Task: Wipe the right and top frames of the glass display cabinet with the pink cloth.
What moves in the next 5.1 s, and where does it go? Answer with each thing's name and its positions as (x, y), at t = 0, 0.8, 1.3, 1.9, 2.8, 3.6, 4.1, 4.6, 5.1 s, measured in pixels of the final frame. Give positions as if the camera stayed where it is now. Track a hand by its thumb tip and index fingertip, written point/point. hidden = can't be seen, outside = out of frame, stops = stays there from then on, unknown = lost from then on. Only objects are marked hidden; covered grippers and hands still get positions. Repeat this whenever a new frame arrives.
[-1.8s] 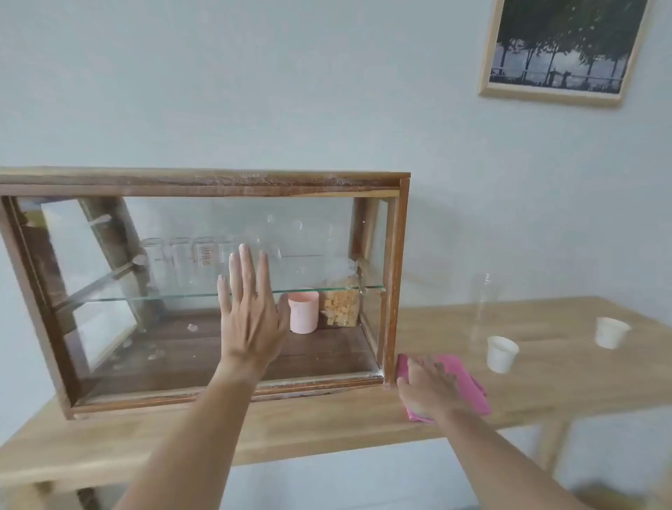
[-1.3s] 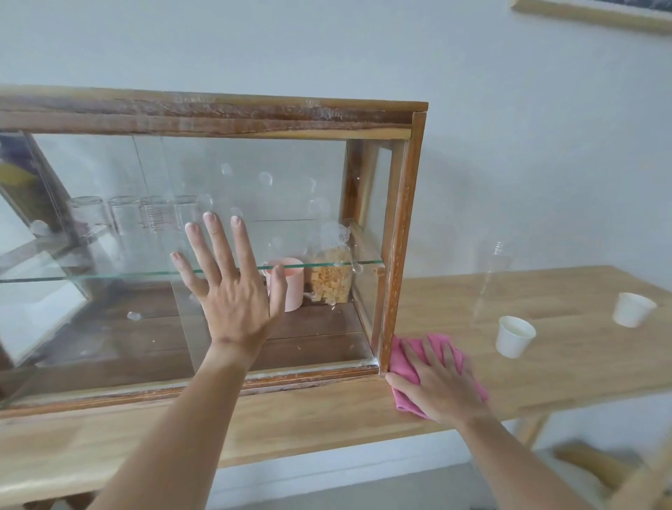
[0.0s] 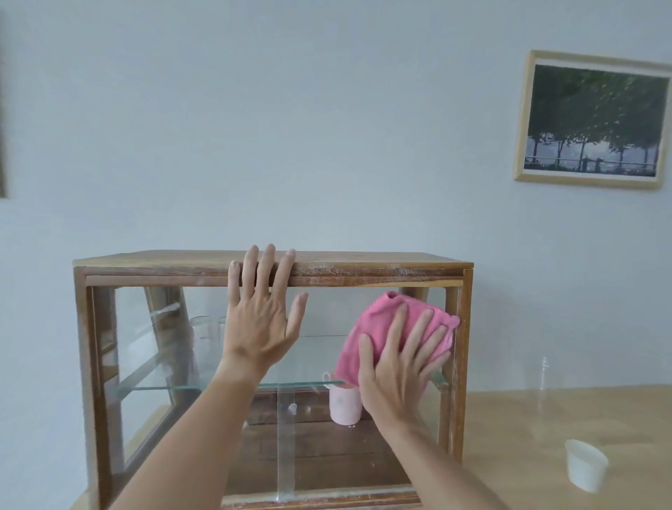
pink cloth: (395, 341) (329, 363) (393, 354) (355, 435) (331, 469) (398, 439) (403, 436) (408, 329) (402, 471)
left hand: (299, 292)/(284, 253) (299, 290)/(284, 261) (311, 297)/(285, 264) (313, 299)/(282, 257) (313, 299)/(281, 256) (317, 299)/(281, 254) stops
right hand: (369, 333)/(404, 307) (306, 384)/(296, 337) (365, 364)/(377, 314) (342, 464)/(316, 421) (325, 496)/(292, 458) (397, 400)/(427, 427) (389, 409)/(431, 420) (379, 318)/(416, 294) (370, 453)/(406, 434)

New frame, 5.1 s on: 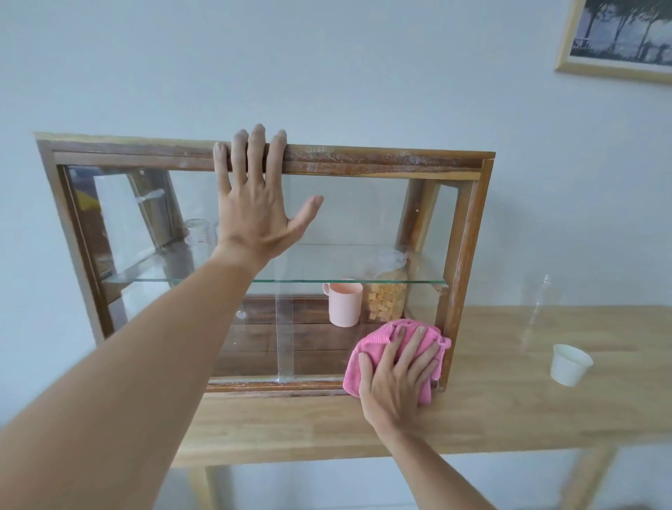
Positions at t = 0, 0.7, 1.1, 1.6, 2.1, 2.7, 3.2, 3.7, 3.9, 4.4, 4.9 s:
pink cloth: (395, 362) (401, 263) (309, 343) (286, 308) (298, 256) (218, 284) (169, 277) (142, 232) (144, 239) (235, 235) (147, 275)
left hand: (317, 193)/(275, 133) (313, 192)/(274, 134) (302, 187)/(275, 137) (265, 187)/(255, 132) (156, 176)/(132, 131) (110, 167)/(101, 126) (94, 166)/(95, 125) (56, 155)/(77, 130) (65, 160)/(73, 128) (92, 175)/(82, 130) (87, 174)/(79, 128)
right hand: (366, 345)/(402, 333) (365, 267)/(387, 222) (296, 366)/(270, 330) (267, 329)/(250, 289) (266, 270)/(273, 221) (198, 306)/(186, 259) (149, 305)/(126, 255) (106, 249)/(103, 193) (110, 258)/(98, 201) (198, 243)/(220, 188) (111, 294)/(106, 236)

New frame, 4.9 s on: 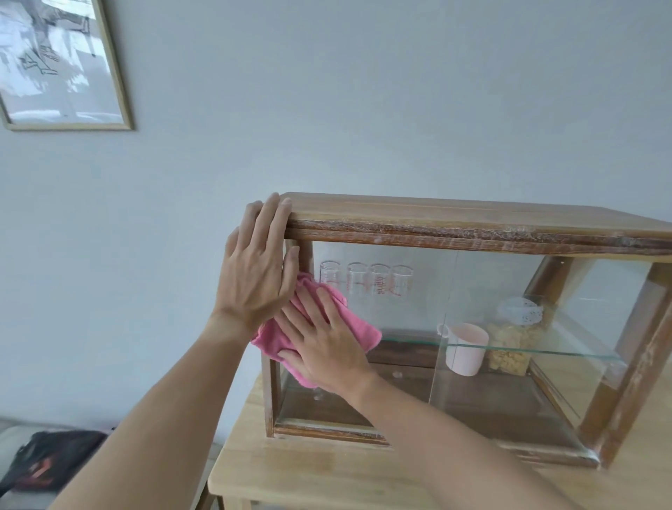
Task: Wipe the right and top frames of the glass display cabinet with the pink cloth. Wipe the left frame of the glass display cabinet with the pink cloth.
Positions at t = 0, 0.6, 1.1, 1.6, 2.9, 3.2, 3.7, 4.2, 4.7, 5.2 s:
pink cloth: (313, 330) (356, 298) (336, 348) (326, 392) (336, 414) (435, 409) (423, 355) (458, 319) (436, 411) (419, 404)
left hand: (289, 248)/(282, 203) (291, 250)/(279, 204) (282, 402)/(259, 367) (314, 441)/(263, 399) (347, 437)/(261, 410) (356, 444)/(267, 417) (412, 453)/(324, 433) (414, 452)/(329, 433) (418, 449)/(341, 430) (366, 454)/(302, 438)
right hand: (281, 346)/(281, 293) (318, 318)/(309, 268) (315, 379)/(284, 337) (309, 417)/(277, 386) (337, 423)/(298, 413) (429, 427)/(393, 402) (397, 379)/(390, 330) (423, 341)/(430, 284) (421, 427)/(407, 386) (405, 425)/(382, 383)

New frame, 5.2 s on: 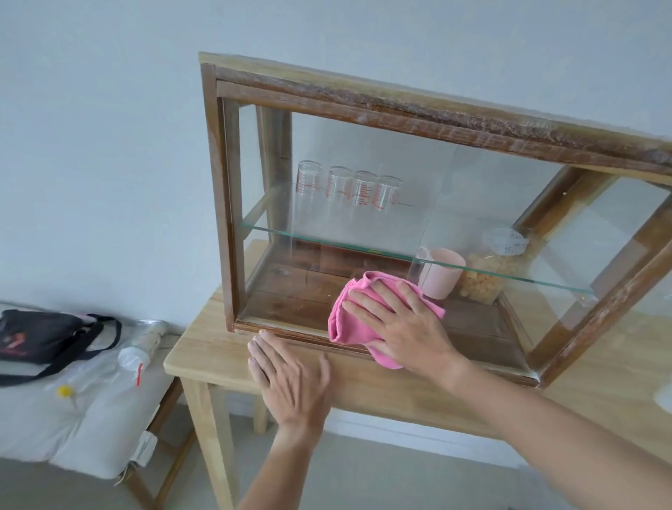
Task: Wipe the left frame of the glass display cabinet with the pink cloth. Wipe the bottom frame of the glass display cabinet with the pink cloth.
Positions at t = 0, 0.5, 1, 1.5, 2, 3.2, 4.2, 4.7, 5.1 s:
pink cloth: (382, 317) (274, 310) (359, 310) (302, 286) (320, 207) (427, 290) (427, 329) (402, 326) (318, 280)
left hand: (323, 355)/(261, 335) (241, 344)/(211, 321) (258, 336)/(215, 324) (258, 331)/(216, 319) (272, 325)/(219, 295) (361, 274)/(342, 228) (334, 361)/(288, 342) (281, 346)/(240, 331) (252, 345)/(221, 328)
right hand: (366, 335)/(349, 293) (269, 325)/(234, 304) (340, 324)/(325, 281) (287, 306)/(267, 264) (294, 223)/(286, 168) (390, 281)/(452, 265) (380, 335)/(434, 302) (362, 338)/(408, 288) (293, 297)/(277, 253)

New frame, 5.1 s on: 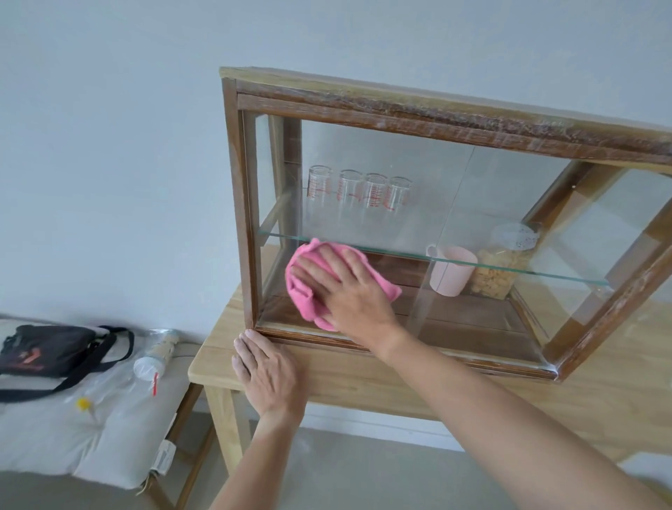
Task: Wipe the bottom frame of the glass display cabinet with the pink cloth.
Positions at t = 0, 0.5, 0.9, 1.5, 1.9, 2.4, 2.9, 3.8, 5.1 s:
pink cloth: (336, 283) (364, 325) (447, 336) (516, 332) (493, 336) (467, 343) (403, 324) (412, 298) (357, 282)
left hand: (273, 349)/(241, 334) (277, 352)/(248, 333) (359, 359)/(314, 345) (373, 357)/(323, 353) (374, 361)/(325, 353) (370, 363)/(328, 351) (328, 367)/(298, 347) (268, 337)/(233, 312) (251, 307)/(233, 267)
right hand: (312, 301)/(296, 258) (357, 337)/(328, 307) (424, 354)/(423, 312) (504, 305)/(487, 321) (491, 308)/(502, 331) (457, 319)/(456, 335) (415, 289)/(396, 310) (415, 259)/(443, 276) (338, 239)/(341, 253)

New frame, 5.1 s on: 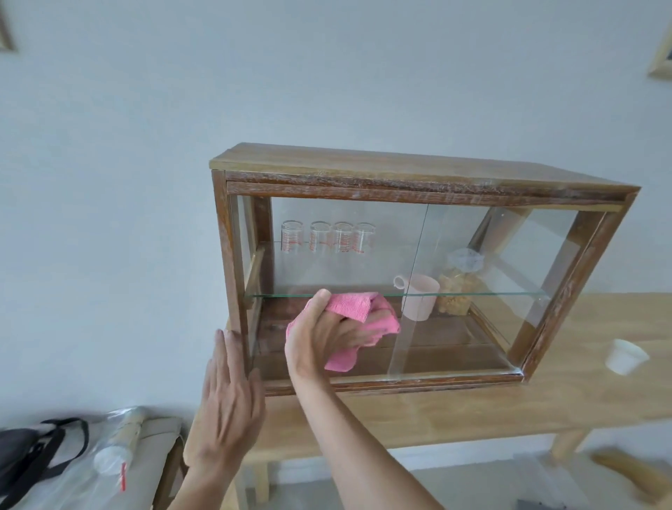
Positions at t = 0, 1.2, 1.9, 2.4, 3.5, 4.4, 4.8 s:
pink cloth: (346, 327) (403, 338) (384, 390) (301, 336) (380, 318) (280, 411) (367, 407)
left hand: (249, 372)/(224, 334) (292, 393)/(242, 376) (267, 410)/(237, 379) (211, 437)/(207, 389) (281, 419)/(252, 395) (207, 446)/(222, 425) (321, 424)/(325, 417)
right hand: (325, 291)/(325, 300) (388, 320)/(427, 303) (377, 380)/(406, 382) (274, 358)/(255, 321) (349, 322)/(369, 284) (252, 425)/(246, 395) (346, 414)/(333, 386)

